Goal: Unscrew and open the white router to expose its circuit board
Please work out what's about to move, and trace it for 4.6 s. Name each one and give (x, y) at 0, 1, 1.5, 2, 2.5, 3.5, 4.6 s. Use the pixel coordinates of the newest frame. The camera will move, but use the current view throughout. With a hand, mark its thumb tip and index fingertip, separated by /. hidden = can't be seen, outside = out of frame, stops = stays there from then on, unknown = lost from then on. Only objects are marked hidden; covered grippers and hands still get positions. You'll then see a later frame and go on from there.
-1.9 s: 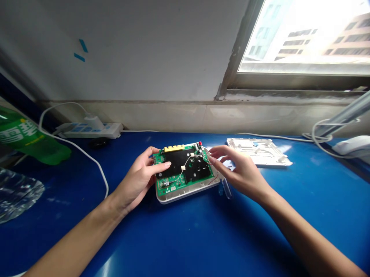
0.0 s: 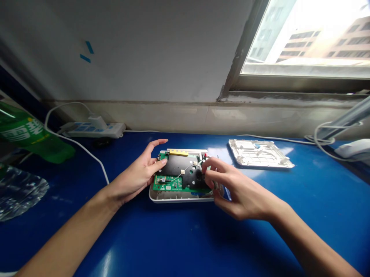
green circuit board with black heat plate: (182, 173) (182, 171) (182, 168) (184, 173) (186, 177) (186, 181) (186, 185)
left hand: (173, 159)/(167, 140) (169, 155)/(166, 139) (172, 153)/(166, 135) (171, 160)/(167, 139) (170, 165)/(169, 142) (163, 156)/(163, 155) (157, 219)/(175, 164)
right hand: (219, 194)/(214, 194) (207, 174)/(209, 175) (209, 179)/(204, 177) (220, 196)/(209, 195) (205, 164)/(205, 162) (204, 166)/(203, 167) (205, 169)/(205, 170)

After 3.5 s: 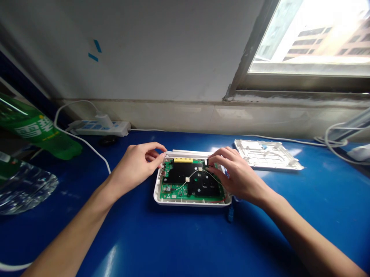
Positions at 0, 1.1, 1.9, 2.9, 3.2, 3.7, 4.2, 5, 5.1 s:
left hand: (169, 155)/(168, 154) (163, 218)/(181, 163) (163, 218)/(181, 162) (164, 219)/(180, 161) (168, 216)/(181, 157) (174, 194)/(187, 155) (176, 198)/(182, 150) (178, 201)/(182, 155) (178, 200)/(182, 155)
right hand: (210, 166)/(209, 167) (211, 169)/(211, 170) (209, 171)/(209, 163) (210, 170)/(207, 162) (210, 170)/(207, 161) (212, 166)/(208, 157) (213, 170)/(217, 171) (216, 168)/(214, 163) (214, 171)/(214, 170)

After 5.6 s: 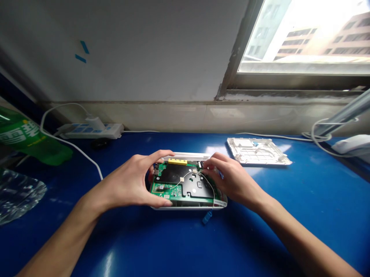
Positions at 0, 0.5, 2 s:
left hand: (170, 204)/(175, 155) (170, 174)/(169, 146) (165, 178)/(163, 161)

